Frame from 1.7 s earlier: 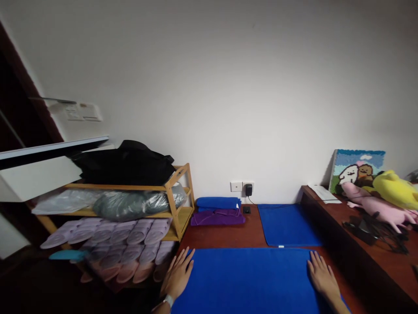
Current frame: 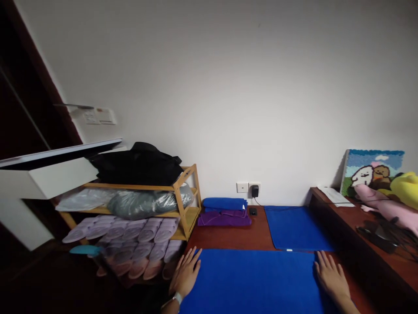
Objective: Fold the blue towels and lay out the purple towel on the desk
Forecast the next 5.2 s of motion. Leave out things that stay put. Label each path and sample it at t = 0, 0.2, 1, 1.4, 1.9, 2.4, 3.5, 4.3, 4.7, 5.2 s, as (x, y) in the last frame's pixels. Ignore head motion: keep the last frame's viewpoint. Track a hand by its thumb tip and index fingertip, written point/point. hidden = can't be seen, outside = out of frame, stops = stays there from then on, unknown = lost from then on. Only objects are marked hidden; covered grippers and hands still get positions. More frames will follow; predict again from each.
left hand: (199, 260)/(201, 248) (199, 260)/(201, 248) (199, 259)/(201, 246) (199, 258)/(201, 246) (201, 260)/(201, 247) (203, 259)/(201, 247) (206, 294)/(208, 274) (207, 290)/(209, 271) (205, 288)/(208, 271) outside/(228, 296)
right hand: (313, 264)/(315, 252) (259, 259)/(259, 245) (319, 268)/(321, 256) (321, 268)/(322, 257) (232, 268)/(232, 252) (311, 269)/(313, 256) (232, 294)/(236, 272) (338, 303)/(340, 284) (338, 302)/(339, 284) outside/(241, 300)

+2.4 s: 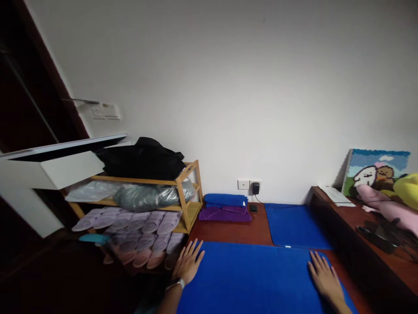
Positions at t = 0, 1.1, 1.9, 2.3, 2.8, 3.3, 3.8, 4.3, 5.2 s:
left hand: (203, 253)/(202, 241) (206, 285)/(208, 266) (207, 281)/(209, 264) (205, 279)/(209, 263) (223, 311)/(227, 288) (202, 310)/(203, 286) (214, 263)/(215, 249) (209, 259)/(209, 245) (206, 250)/(205, 240)
right hand: (309, 267)/(311, 254) (231, 286)/(235, 266) (335, 300)/(338, 282) (334, 299)/(337, 282) outside/(240, 292) unknown

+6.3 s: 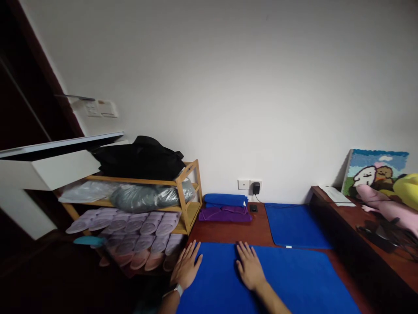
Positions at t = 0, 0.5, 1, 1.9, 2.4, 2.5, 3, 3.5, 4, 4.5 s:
left hand: (201, 256)/(200, 242) (201, 255)/(200, 242) (200, 254)/(201, 242) (209, 254)/(209, 242) stops
right hand: (239, 259)/(239, 244) (302, 265)/(304, 252) (318, 266)/(320, 254) (255, 260)/(252, 244) (287, 262)/(288, 249) (304, 264)/(306, 251) (318, 264)/(320, 252) (232, 262)/(233, 247) (318, 268)/(317, 255) (317, 263)/(316, 252)

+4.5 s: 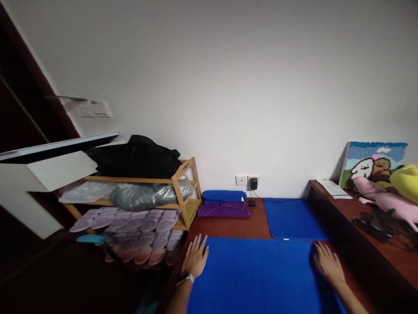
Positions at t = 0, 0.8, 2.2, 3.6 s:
right hand: (313, 254)/(312, 243) (298, 253)/(300, 241) (288, 255)/(291, 242) (268, 254)/(270, 241)

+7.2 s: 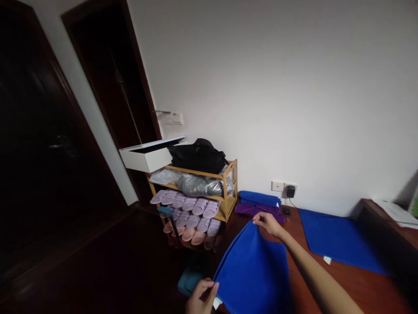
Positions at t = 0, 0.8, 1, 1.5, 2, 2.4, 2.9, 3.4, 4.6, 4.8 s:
blue towel: (255, 272) (358, 312) outside (353, 297) (282, 287) (280, 276) stops
left hand: (218, 284)/(215, 288) (290, 260)/(277, 247) (323, 288)/(308, 274) (312, 295)/(301, 281) (244, 296)/(243, 292) (238, 293)/(243, 289) unknown
right hand: (252, 221)/(254, 221) outside/(399, 241) outside (358, 213)/(348, 210) (308, 298)/(304, 286) (313, 292)/(311, 275) (312, 261)/(312, 250) stops

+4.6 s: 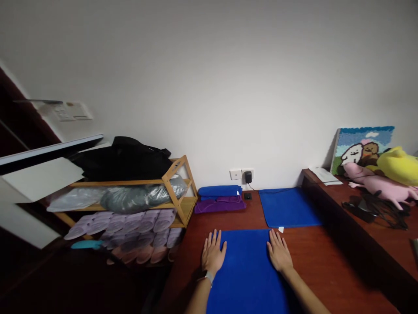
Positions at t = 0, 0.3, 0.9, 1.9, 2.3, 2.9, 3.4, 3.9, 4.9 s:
left hand: (225, 242)/(220, 231) (225, 240)/(220, 229) (254, 245)/(251, 232) (240, 238)/(237, 228) (248, 236)/(251, 227) (239, 248)/(241, 239) (260, 271)/(256, 253) (220, 281)/(217, 262) outside/(224, 291)
right hand: (268, 241)/(270, 231) (268, 242)/(270, 231) (269, 244)/(270, 232) (267, 240)/(269, 229) (267, 241)/(269, 230) (268, 242)/(269, 230) (272, 262)/(273, 247) (274, 274)/(275, 256) (276, 291)/(276, 269)

